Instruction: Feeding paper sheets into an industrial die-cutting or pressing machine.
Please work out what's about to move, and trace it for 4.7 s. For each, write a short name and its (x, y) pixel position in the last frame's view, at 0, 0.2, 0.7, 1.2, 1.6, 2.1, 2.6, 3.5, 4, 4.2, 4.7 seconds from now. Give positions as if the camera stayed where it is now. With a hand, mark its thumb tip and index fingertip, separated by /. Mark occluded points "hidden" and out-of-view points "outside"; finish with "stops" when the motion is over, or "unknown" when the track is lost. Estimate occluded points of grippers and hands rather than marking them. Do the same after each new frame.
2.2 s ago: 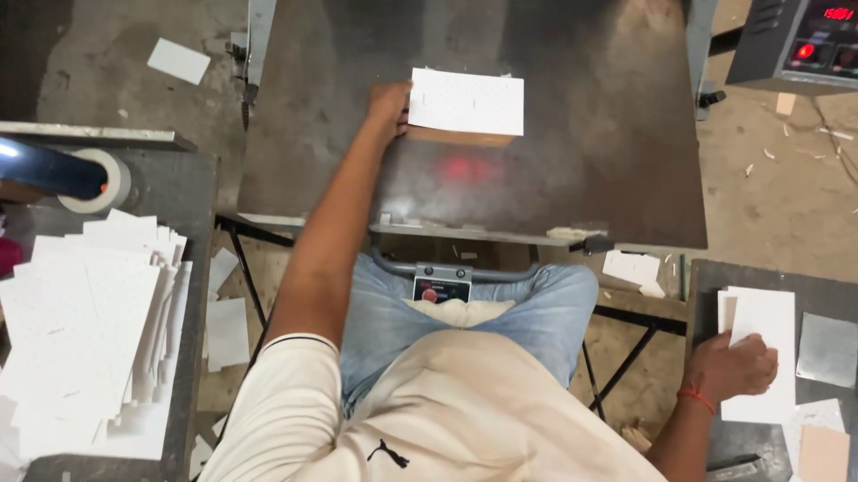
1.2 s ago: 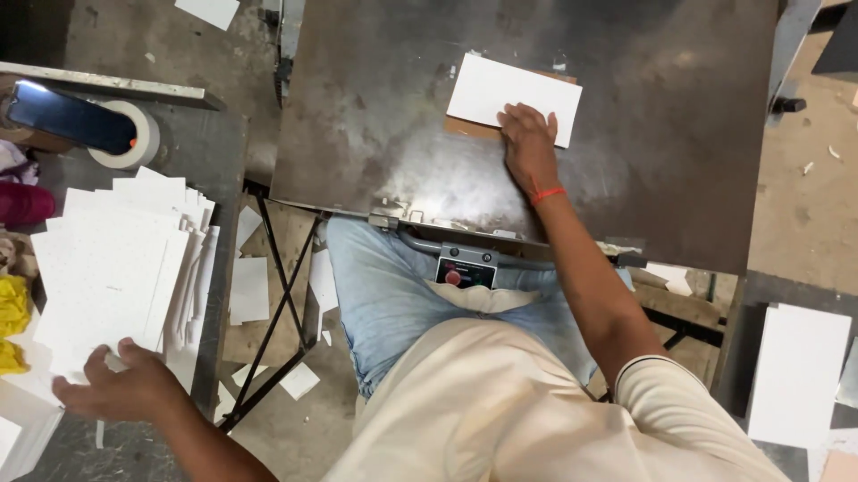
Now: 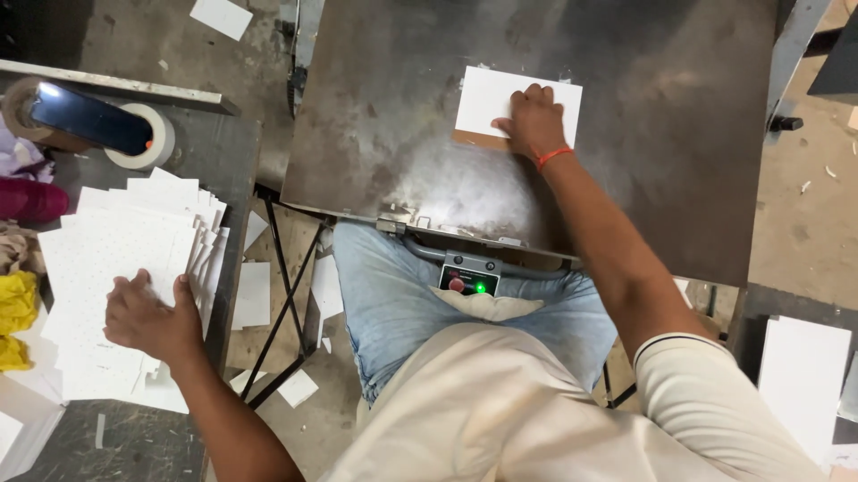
white paper sheet: (519, 107) (529, 94) (529, 94) (529, 94) (529, 94) (529, 94) (533, 107) (140, 276) (140, 273) (134, 285) (134, 285)
white paper sheet: (804, 382) (804, 382) (804, 382) (806, 383) (823, 412) (806, 396) (844, 429) (534, 110) (535, 103) stops
left hand: (186, 277)/(135, 282) (188, 281)/(148, 279) (179, 284)/(145, 290) (439, 251)/(439, 246) (443, 272)/(444, 268) (475, 250)/(475, 248) (479, 91)/(470, 102) (151, 339)/(104, 342) (201, 275)/(167, 260) (200, 275)/(166, 259) (199, 274)/(160, 259)
right hand: (493, 128)/(512, 115) (477, 172)/(484, 162) (784, 328)/(827, 356) (773, 333)/(795, 338) (767, 345)/(791, 336) (758, 332)/(780, 320) (784, 389)/(811, 399) (521, 141)/(503, 123) (511, 135)/(503, 124) (517, 124)/(512, 118) (503, 116)/(525, 108)

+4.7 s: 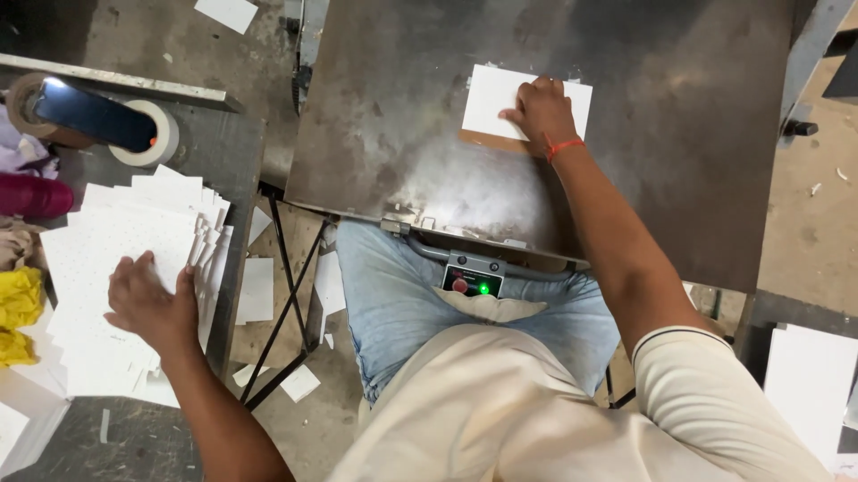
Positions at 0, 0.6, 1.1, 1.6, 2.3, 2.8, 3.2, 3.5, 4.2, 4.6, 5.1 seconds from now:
white paper sheet: (527, 106) hidden hidden hidden (544, 79) (402, 107) (132, 282) (129, 280) (143, 276) (123, 280) (123, 280)
white paper sheet: (812, 391) (812, 391) (816, 421) (825, 439) outside (596, 141) (533, 102) (529, 103) (532, 103) (539, 104) (539, 104)
left hand: (191, 271)/(152, 256) (404, 238)/(406, 232) (454, 269)/(457, 262) (461, 273)/(464, 266) (483, 53)/(472, 66) (354, 146)/(332, 138) (142, 332)/(104, 334) (147, 331)/(119, 338) (209, 269)/(169, 266) (205, 265)/(168, 263) (395, 213)/(395, 204)
right hand: (501, 116)/(524, 109) (809, 279)/outside (751, 378)/(787, 391) (756, 425)/(760, 433) (825, 395)/(820, 377) (597, 170)/(591, 157) (531, 137)/(519, 121) (530, 135)/(518, 123) (508, 123)/(533, 114) (686, 208)/(690, 204) (731, 337)/(774, 354)

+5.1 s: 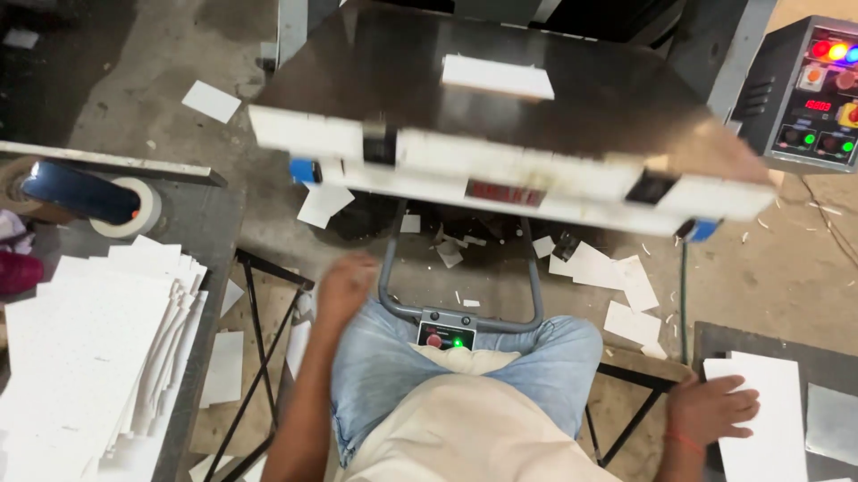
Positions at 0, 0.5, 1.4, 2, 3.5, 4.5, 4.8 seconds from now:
white paper sheet: (497, 76) hidden hidden (490, 161) (109, 336) (100, 336) (100, 336)
white paper sheet: (761, 422) (770, 424) (770, 421) (792, 308) (481, 166) (492, 118) hidden
white paper sheet: hidden hidden hidden (765, 417) (765, 417) (765, 417) (780, 405)
left hand: (368, 271)/(368, 264) (399, 283)/(402, 283) (419, 267)/(422, 269) (448, 147)/(439, 157) (134, 341)/(126, 343) (144, 328)/(111, 338) (274, 271)/(262, 264)
right hand: (692, 374)/(733, 388) (728, 392)/(759, 400) (742, 431)/(750, 430) (787, 359)/(774, 354) (467, 187)/(478, 177) (707, 391)/(747, 401) (729, 385)/(761, 399)

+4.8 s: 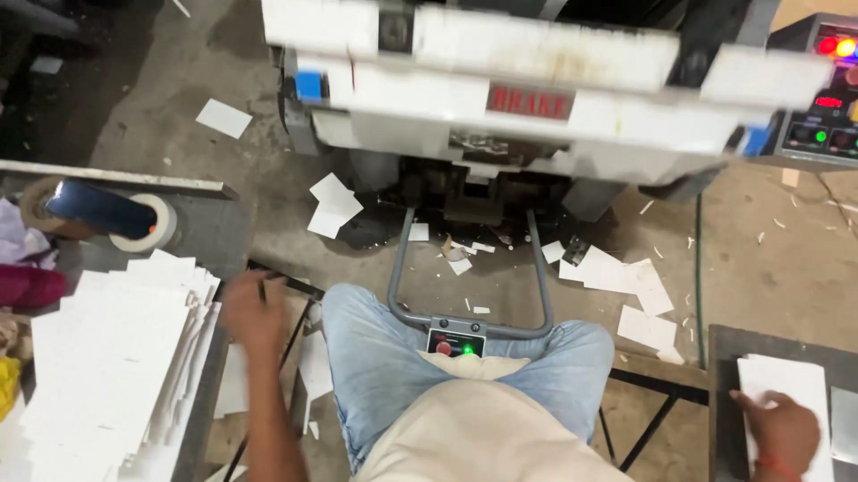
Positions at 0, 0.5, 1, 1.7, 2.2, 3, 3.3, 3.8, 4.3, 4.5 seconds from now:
white paper sheet: hidden hidden hidden (487, 162) (475, 157) (107, 339) stops
white paper sheet: (786, 415) (768, 429) (759, 383) (740, 286) (594, 209) (465, 158) (462, 154) (462, 163) (476, 72) (476, 72)
left hand: (276, 283)/(264, 277) (410, 297)/(412, 288) (191, 298)/(144, 310) (448, 148)/(436, 146) (432, 155)/(423, 154) (142, 373)/(100, 370) (175, 345)/(124, 334) (176, 346)/(118, 326) (176, 340)/(117, 321) (166, 349)/(110, 338)
right hand: (733, 394)/(766, 408) (741, 436)/(744, 447) unknown

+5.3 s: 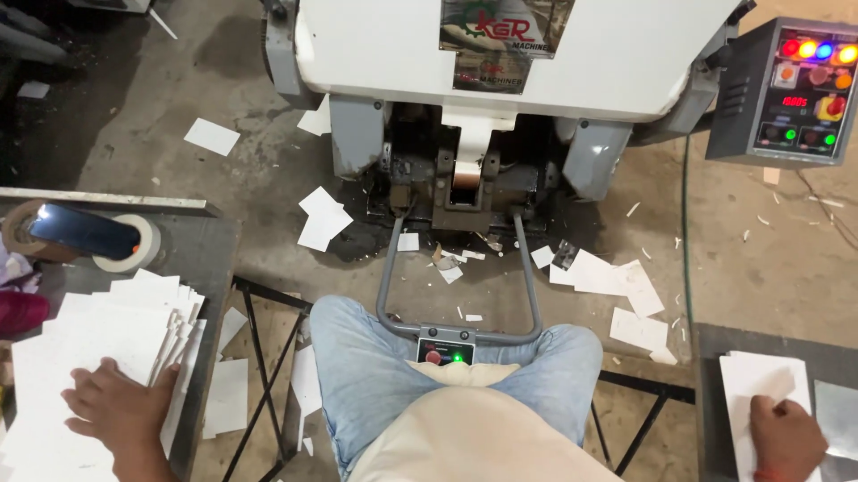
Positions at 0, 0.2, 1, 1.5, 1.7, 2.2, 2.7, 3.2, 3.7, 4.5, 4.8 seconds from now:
white paper sheet: hidden hidden (486, 155) (472, 182) (338, 213) (114, 380) (122, 378) stops
white paper sheet: (770, 412) (791, 415) (789, 421) (783, 360) (668, 252) (476, 190) (476, 181) (470, 185) (488, 118) hidden hidden
left hand: (175, 367)/(104, 363) (197, 344)/(137, 347) (432, 142)/(437, 145) (422, 186)/(420, 185) (287, 256)/(282, 253) (119, 445)/(58, 467) (129, 369)/(125, 371) (134, 373)/(126, 381) (146, 366)/(134, 379) (134, 384)/(111, 401) (154, 376)/(126, 387)
right hand: (752, 400)/(763, 410) (746, 420)/(761, 420) (750, 422)/(760, 417) (783, 396)/(775, 368) (691, 302)/(684, 283) (481, 218)/(467, 200) (478, 210)/(468, 195) (461, 205)/(465, 191) (596, 267)/(603, 257) (736, 385)/(775, 390) (749, 406)/(760, 411)

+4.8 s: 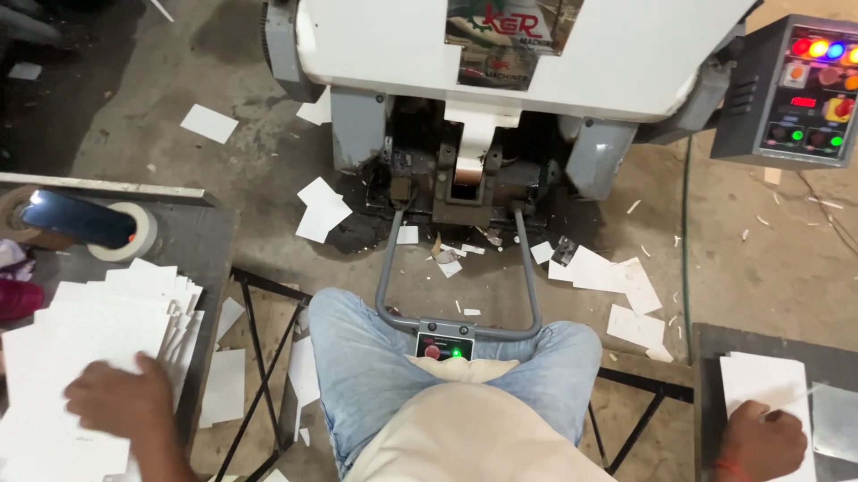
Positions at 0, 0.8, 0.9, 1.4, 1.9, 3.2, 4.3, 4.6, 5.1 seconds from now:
white paper sheet: hidden (497, 142) (487, 167) (430, 174) (111, 369) (119, 357) (97, 378) stops
white paper sheet: (778, 404) (799, 425) (793, 423) (677, 260) (476, 183) (472, 178) hidden hidden hidden
white paper sheet: hidden hidden hidden (778, 404) (778, 404) (778, 404) (778, 404) (782, 397) (784, 430)
left hand: (146, 365)/(117, 375) (454, 122)/(451, 121) (439, 144)/(431, 147) (374, 186)/(371, 184) (76, 437)/(35, 443) (194, 355)/(121, 338) (177, 350)/(155, 361) (179, 353)/(148, 363) (426, 288)/(419, 259)
right hand: (741, 407)/(752, 412) (751, 421)/(774, 432) (753, 419)/(777, 428) (685, 295)/(679, 286) (469, 210)/(464, 199) (461, 192)/(480, 174) (732, 380)/(759, 396) (762, 390)/(774, 406) (748, 429)/(759, 435)

